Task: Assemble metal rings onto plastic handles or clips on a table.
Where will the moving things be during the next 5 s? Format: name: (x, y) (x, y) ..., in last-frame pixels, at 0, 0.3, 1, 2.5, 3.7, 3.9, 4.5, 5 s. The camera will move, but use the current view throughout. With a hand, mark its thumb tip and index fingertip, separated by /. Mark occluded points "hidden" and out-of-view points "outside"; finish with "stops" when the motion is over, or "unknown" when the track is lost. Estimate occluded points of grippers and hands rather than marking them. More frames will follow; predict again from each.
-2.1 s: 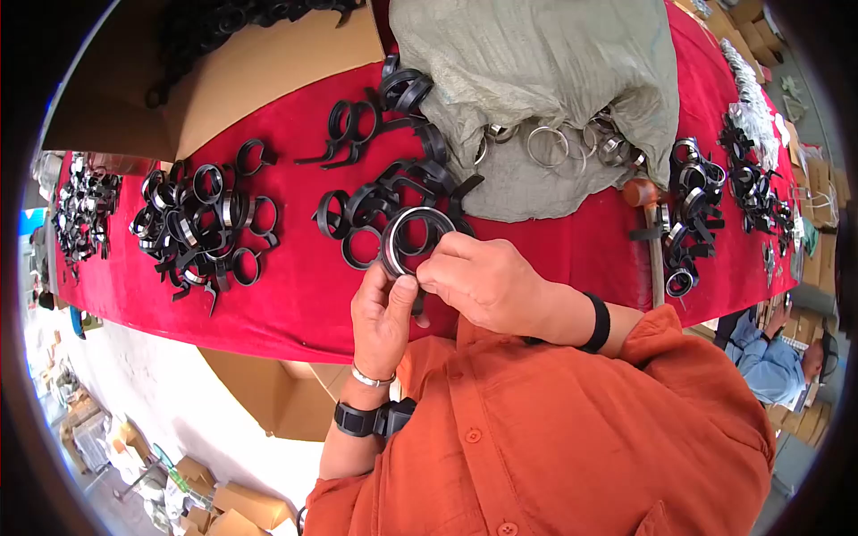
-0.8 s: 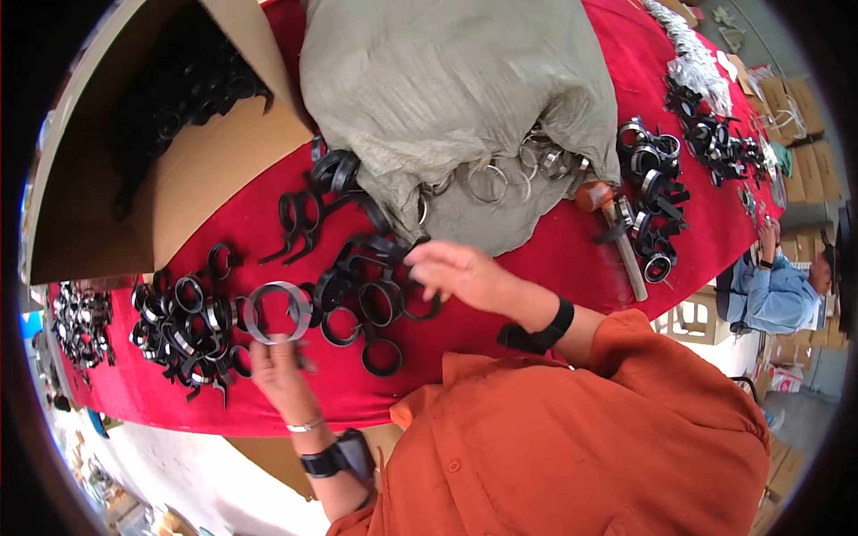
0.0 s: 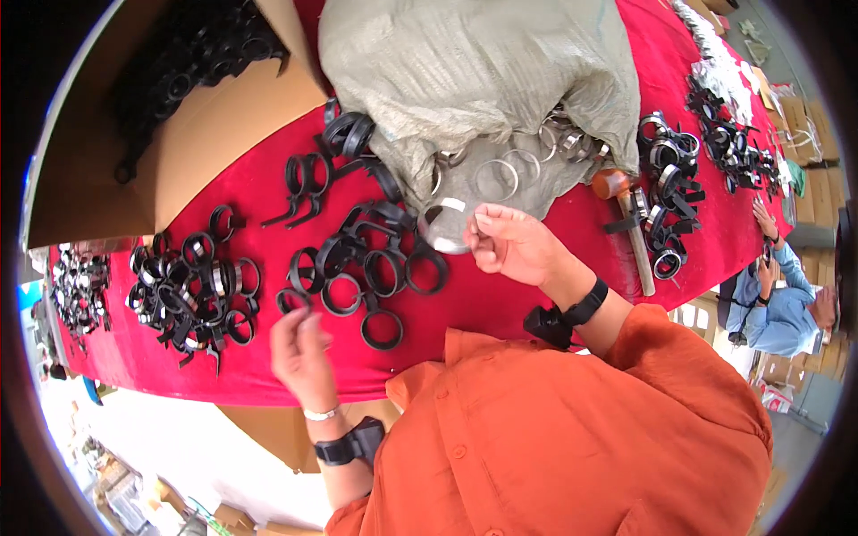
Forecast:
black plastic loop handle: (382, 330) (382, 330) (382, 330) (393, 303) (379, 293) (370, 301) (377, 316) (385, 313)
shiny metal ring: (448, 225) (416, 286) (441, 344) (427, 282) (384, 292) (374, 299) (378, 314) (386, 311)
left hand: (310, 322)/(305, 309) (380, 301)/(391, 278) (411, 351)/(410, 335) (380, 332)/(374, 318) (397, 332)/(389, 329) (373, 322)/(380, 329) (375, 338)/(374, 337) (397, 346)/(385, 329)
right hand: (485, 217)/(480, 226) (453, 252)/(444, 271) (463, 353)/(463, 350) (459, 269)/(453, 276) (404, 325)/(398, 318) (402, 334)/(395, 330) (410, 287)/(400, 274) (403, 300)/(399, 290)

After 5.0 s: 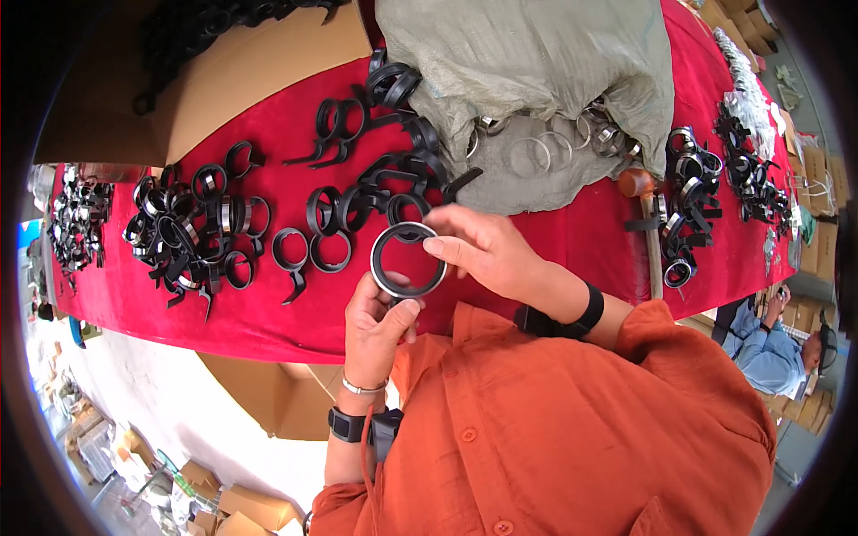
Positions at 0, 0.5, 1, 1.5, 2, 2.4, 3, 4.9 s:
black plastic loop handle: (409, 261) (377, 259) (404, 254) (400, 260) (400, 267) (403, 274) (411, 280) (273, 262)
shiny metal ring: (409, 260) (423, 220) (407, 253) (404, 259) (400, 266) (403, 273) (414, 279) (276, 258)
shiny metal ring: (554, 150) (554, 150) (554, 150) (554, 150) (554, 150) (554, 150) (554, 150) (428, 257)
left hand: (413, 301)/(402, 282) (388, 289)/(382, 280) (405, 294)/(403, 282) (393, 285)/(396, 290) (383, 290)/(391, 290) (387, 292)/(393, 297) (382, 287)/(399, 303) (392, 257)/(405, 245)
right hand: (430, 249)/(424, 242) (448, 270)/(454, 264) (431, 285)/(433, 285) (432, 296)/(431, 293) (432, 251)/(424, 248) (432, 255)/(422, 256) (429, 253)/(419, 256) (468, 231)/(458, 236)

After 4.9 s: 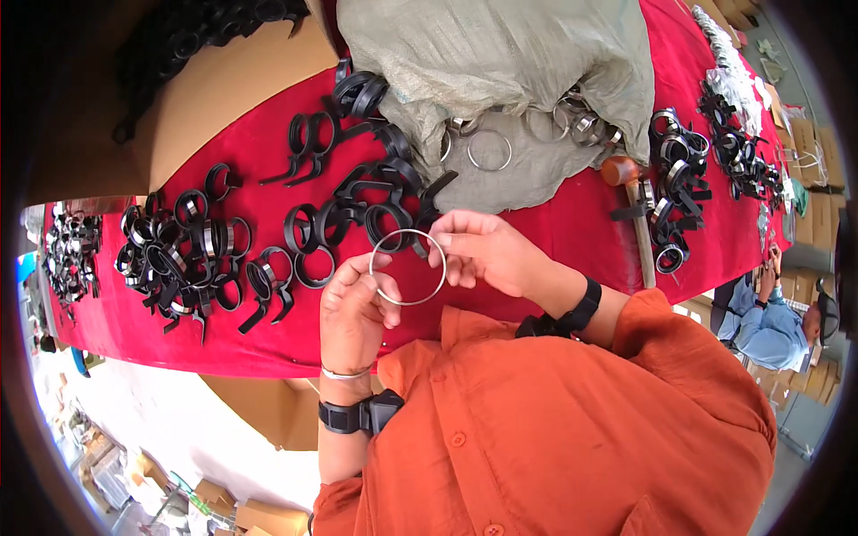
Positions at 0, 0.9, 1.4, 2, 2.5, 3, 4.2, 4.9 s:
black plastic loop handle: (315, 265) (314, 264) (331, 296) (351, 295) (367, 304) (365, 294) (391, 365) (324, 257)
shiny metal ring: (408, 267) (420, 290) (437, 256) (437, 260) (446, 250) (424, 251) (390, 336) (325, 253)
black plastic loop handle: (303, 228) (303, 228) (315, 255) stops
left hand: (369, 272)/(382, 258) (320, 278)/(314, 270) (342, 315)/(338, 316) (350, 324)/(342, 306) (365, 332)/(370, 328) (361, 339)/(362, 297) (351, 363)/(375, 352) (307, 266)/(315, 278)
right hand: (444, 239)/(435, 244) (452, 313)/(447, 307) (461, 270)/(459, 272) (458, 275)/(457, 273) (484, 239)/(477, 243) (463, 291)/(456, 297) (414, 300)/(406, 315) (412, 246)/(400, 244)

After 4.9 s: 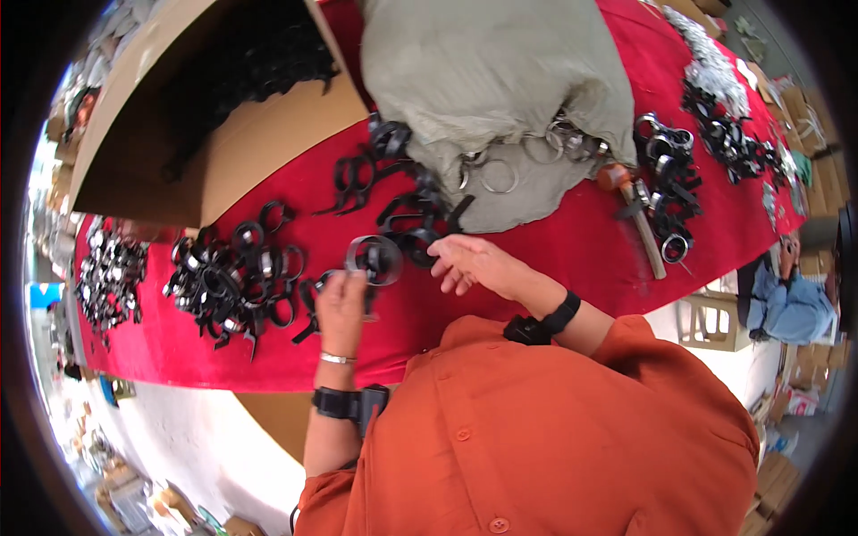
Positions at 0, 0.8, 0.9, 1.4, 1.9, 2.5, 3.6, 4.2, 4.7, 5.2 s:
black plastic loop handle: (365, 271) (365, 271) (365, 271) (365, 271) (365, 271) (368, 263) (418, 294) (414, 258) (421, 271) (417, 275)
shiny metal ring: (497, 176) (472, 205) (457, 216) (430, 246) (426, 259) (481, 261) (480, 282) (471, 257) (426, 273) (420, 275)
left hand: (359, 273)/(365, 284) (346, 246)/(354, 243) (397, 239)/(409, 239) (408, 260)/(421, 249) (407, 271)/(426, 269) (373, 269)/(364, 284) (398, 307)/(401, 287) (402, 296)/(408, 285) (409, 313)/(415, 290) (405, 296)/(406, 302)
right hand: (444, 251)/(434, 254) (493, 213)/(489, 217) (492, 214)/(486, 225) (477, 229)/(455, 235) (448, 274)/(440, 274) (491, 272)/(491, 278) (510, 279)/(499, 282) (488, 280)/(481, 276) (440, 302)/(438, 301) (433, 308)/(431, 307)

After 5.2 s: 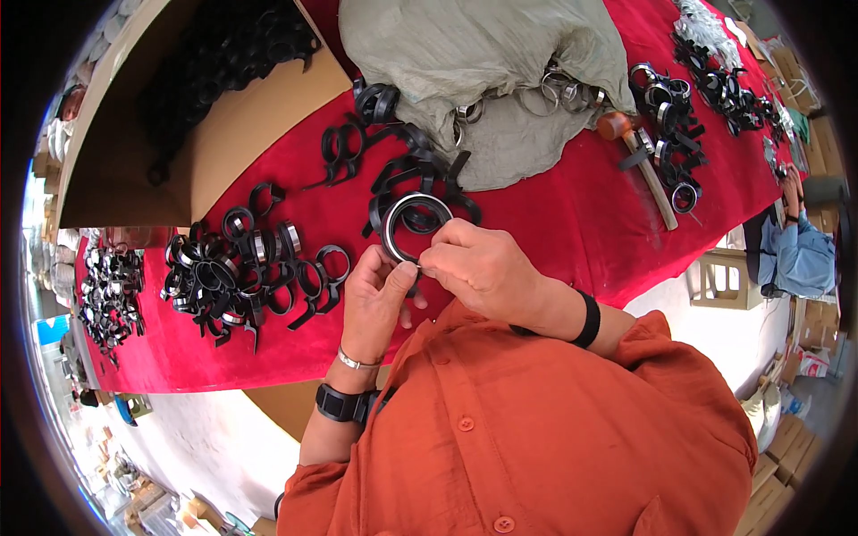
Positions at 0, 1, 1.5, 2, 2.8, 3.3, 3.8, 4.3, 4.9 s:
black plastic loop handle: (416, 230) (415, 253) (405, 252) (294, 257) (300, 244) stops
shiny metal ring: (420, 229) (416, 252) (406, 250) (290, 252) (295, 244) stops
black plastic loop handle: (382, 214) (382, 214) (382, 214) (382, 214) (381, 208) (340, 206) (384, 206) (354, 183) (358, 174)
shiny metal ring: (536, 99) (536, 99) (536, 99) (536, 99) (486, 176) (468, 195) (440, 202) (425, 198) (419, 212)
left hand: (405, 259)/(408, 266) (377, 258)/(399, 274) (386, 259)/(391, 275) (301, 279)/(290, 271) (389, 231)/(371, 225) (362, 250)/(350, 240) (371, 260)/(375, 238) (369, 231)/(378, 225) (352, 222)/(370, 215)
right hand: (437, 269)/(436, 267) (435, 226)/(424, 227) (435, 225)/(430, 239) (516, 168)/(515, 162) (484, 201)/(489, 198) (490, 198)/(486, 201) (451, 233)/(445, 235) (437, 229)/(433, 227) (452, 194)/(438, 226)

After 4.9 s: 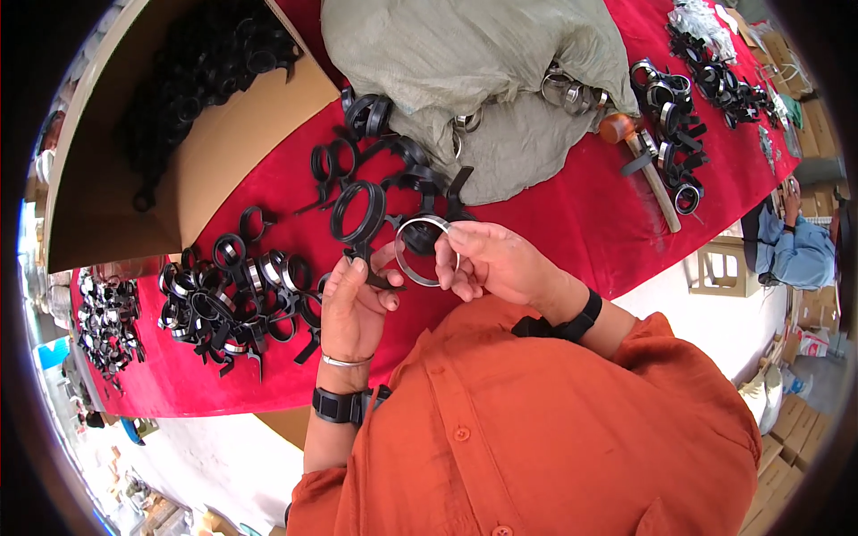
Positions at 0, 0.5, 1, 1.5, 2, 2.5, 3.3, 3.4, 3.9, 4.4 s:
black plastic loop handle: (358, 213) (355, 215) (400, 218) (394, 231) (427, 256) (428, 256) (414, 248) (416, 248) (420, 257) (429, 273)
shiny metal ring: (428, 251) (418, 266) (431, 261) (432, 266) (444, 244) (432, 253) (412, 247) (414, 247) (419, 255) (429, 272)
left hand: (354, 258)/(372, 247) (358, 262)/(372, 249) (396, 280)/(390, 271) (357, 261)/(386, 279) (404, 281)/(421, 275) (421, 297)/(421, 278) (391, 273)/(403, 272) (393, 273)/(406, 272) (394, 277)/(410, 281) (402, 283)/(412, 295)
right hand: (460, 225)/(447, 259) (441, 283)/(437, 289) (455, 234)/(452, 226) (449, 293)/(453, 291) (456, 270)/(458, 266) (445, 286)/(447, 282) (464, 223)/(455, 210) (452, 230)/(441, 227) (450, 239)/(437, 243) (443, 245)/(439, 256)

